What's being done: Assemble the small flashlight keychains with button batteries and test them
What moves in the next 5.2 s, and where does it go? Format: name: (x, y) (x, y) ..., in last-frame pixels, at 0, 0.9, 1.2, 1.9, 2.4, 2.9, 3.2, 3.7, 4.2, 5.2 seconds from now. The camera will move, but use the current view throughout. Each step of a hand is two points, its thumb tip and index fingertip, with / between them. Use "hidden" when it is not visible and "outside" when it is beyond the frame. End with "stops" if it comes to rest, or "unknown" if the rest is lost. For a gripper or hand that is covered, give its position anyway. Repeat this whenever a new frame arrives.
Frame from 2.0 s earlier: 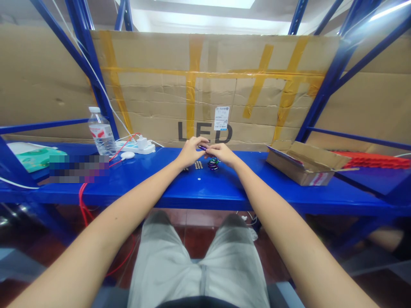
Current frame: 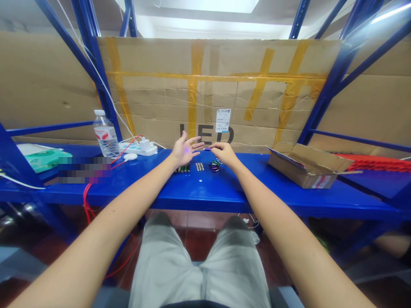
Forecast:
blue-purple mini flashlight: (209, 149) (209, 149) (209, 150) (209, 149) (209, 150) (207, 150) (205, 152) (203, 154) (199, 160) (199, 159)
left hand: (184, 129)/(202, 136) (184, 129)/(201, 136) (184, 129)/(202, 137) (184, 130)/(202, 136) (185, 129)/(202, 137) (205, 148)/(204, 149) (201, 152)/(200, 151) (196, 154)/(195, 153) (193, 160)/(192, 158) (189, 165)/(192, 161)
right hand: (212, 149)/(207, 150) (211, 151)/(206, 151) (212, 150)/(207, 151) (212, 149)/(209, 150) (212, 149)/(209, 150) (210, 151)/(206, 150) (210, 155)/(208, 147) (214, 155)/(210, 154) (211, 158)/(207, 159) (218, 155)/(213, 157)

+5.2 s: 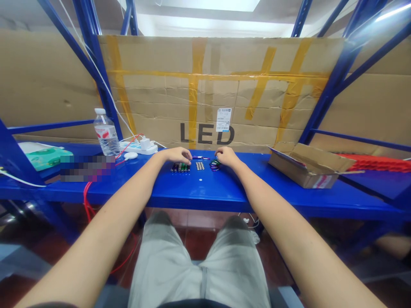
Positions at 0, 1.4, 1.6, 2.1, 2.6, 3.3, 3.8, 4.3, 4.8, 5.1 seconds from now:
black mini flashlight: hidden (191, 159) (192, 161) (196, 155) (201, 151) (193, 148) stops
left hand: (189, 165)/(192, 160) (187, 159)/(193, 162) (187, 160)/(194, 164) (195, 154)/(198, 154) (203, 148)/(205, 150) (193, 149)/(195, 144) (194, 149)/(195, 145) (194, 149)/(194, 145) (193, 149)/(193, 143) (192, 149)/(193, 142)
right hand: (219, 154)/(213, 157) (215, 156)/(210, 158) (215, 156)/(210, 158) (214, 154)/(209, 156) (205, 153)/(204, 156) (206, 166)/(198, 170) (205, 167)/(197, 173) (203, 167)/(198, 170) (200, 171)/(199, 173) (202, 171)/(200, 172)

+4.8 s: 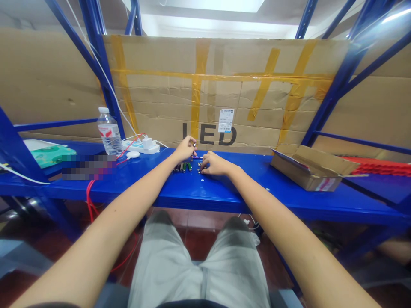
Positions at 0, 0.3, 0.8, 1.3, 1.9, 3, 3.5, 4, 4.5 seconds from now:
black mini flashlight: (195, 148) (195, 148) (196, 148) (210, 149) (220, 146) (215, 153) (211, 157) (211, 157) (212, 153)
left hand: (195, 149)/(196, 143) (194, 149)/(196, 142) (197, 150)/(199, 143) (211, 151)/(209, 148) (201, 162)/(209, 166) (202, 161)/(204, 161) (199, 164)/(202, 164) (200, 165)/(202, 165) (201, 156)/(202, 154)
right hand: (202, 172)/(201, 173) (204, 171)/(202, 173) (209, 161)/(206, 161) (205, 153)/(207, 151) (217, 150)/(219, 148) (213, 158)/(212, 157) (213, 164)/(211, 163) (212, 164)/(211, 163) (211, 157)/(209, 156)

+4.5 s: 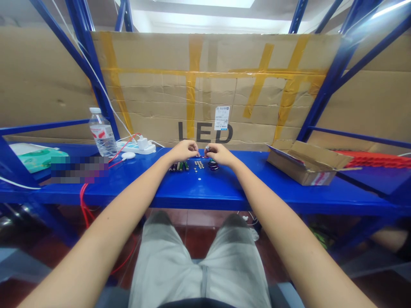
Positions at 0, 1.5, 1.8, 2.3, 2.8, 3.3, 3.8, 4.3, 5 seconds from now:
silver button battery: hidden (197, 163) (195, 166) (203, 150) (205, 150) hidden hidden hidden hidden
silver button battery: (196, 172) (196, 172) (196, 172) (196, 172) (196, 172) (196, 172) (195, 171) (203, 151) hidden
left hand: (198, 154)/(198, 153) (194, 164)/(197, 165) (194, 169)/(196, 168) (203, 150)/(204, 151) (205, 150)/(207, 150) (198, 158)/(202, 158) (195, 172)/(197, 171) (203, 152)/(203, 152) (191, 149)/(195, 149)

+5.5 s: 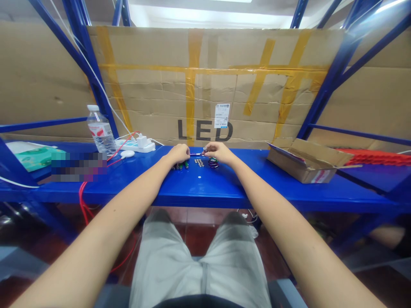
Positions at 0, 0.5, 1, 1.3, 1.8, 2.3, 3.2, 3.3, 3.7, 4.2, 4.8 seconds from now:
left hand: (189, 156)/(190, 157) (202, 145)/(204, 146) (207, 146)/(208, 143) (204, 145)/(207, 141) (203, 148)/(207, 135) (206, 143)/(205, 145) (205, 147)/(206, 149) (203, 144)/(204, 150) (205, 148)/(204, 149) (204, 146)/(204, 153) (205, 150)/(206, 150)
right hand: (203, 156)/(205, 151) (204, 155)/(203, 151) (201, 150)/(207, 147) (205, 143)/(207, 145) (205, 146)/(206, 147) (208, 142)/(210, 144) (208, 146)/(209, 147) (208, 146)/(209, 147) (207, 147)/(208, 151) (207, 148)/(210, 154) (206, 149)/(211, 153)

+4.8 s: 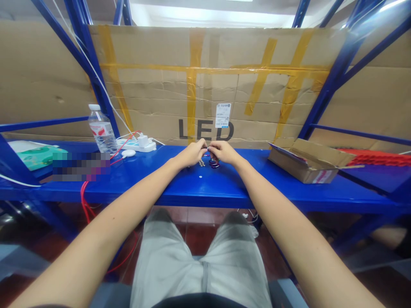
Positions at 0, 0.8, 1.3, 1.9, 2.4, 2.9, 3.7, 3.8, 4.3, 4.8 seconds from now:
left hand: (206, 149)/(207, 150) (207, 149)/(207, 151) (202, 147)/(205, 146) (200, 145)/(202, 145) (200, 144)/(202, 144) (199, 144)/(201, 144) (208, 150)/(208, 150) (207, 148)/(205, 149) (207, 149)/(205, 151) (204, 148)/(205, 144)
right hand: (207, 148)/(212, 153) (208, 149)/(213, 152) (212, 147)/(212, 154) (208, 156)/(208, 160) (208, 159)/(208, 160) (210, 150)/(211, 151) (205, 148)/(208, 150) (205, 148)/(209, 149) (207, 148)/(215, 147) (209, 151)/(213, 149)

